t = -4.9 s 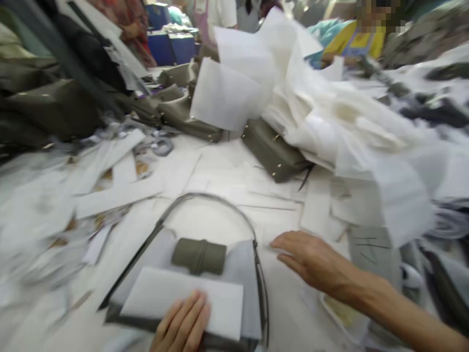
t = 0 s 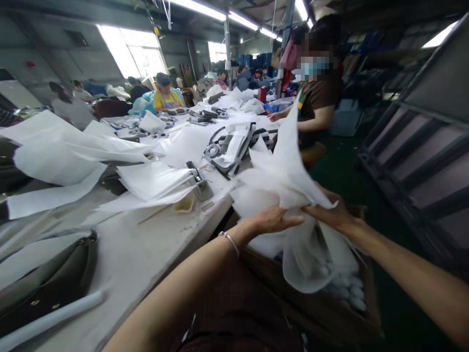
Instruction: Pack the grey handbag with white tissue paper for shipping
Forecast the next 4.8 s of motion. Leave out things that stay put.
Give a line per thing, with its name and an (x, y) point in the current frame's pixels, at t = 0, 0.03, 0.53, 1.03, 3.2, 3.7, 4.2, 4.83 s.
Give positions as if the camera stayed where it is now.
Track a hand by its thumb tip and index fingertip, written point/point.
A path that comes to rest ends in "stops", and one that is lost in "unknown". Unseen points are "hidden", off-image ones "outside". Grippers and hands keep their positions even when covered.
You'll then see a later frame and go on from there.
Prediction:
large bundle of white wrapping sheets: (293, 200) (289, 207) (278, 230) (280, 234) (286, 223) (285, 223) (285, 223) (289, 229)
left hand: (300, 221)/(307, 209) (296, 229)/(302, 218) (260, 259)/(264, 248) (262, 267)/(256, 272) (226, 240)/(223, 233) unknown

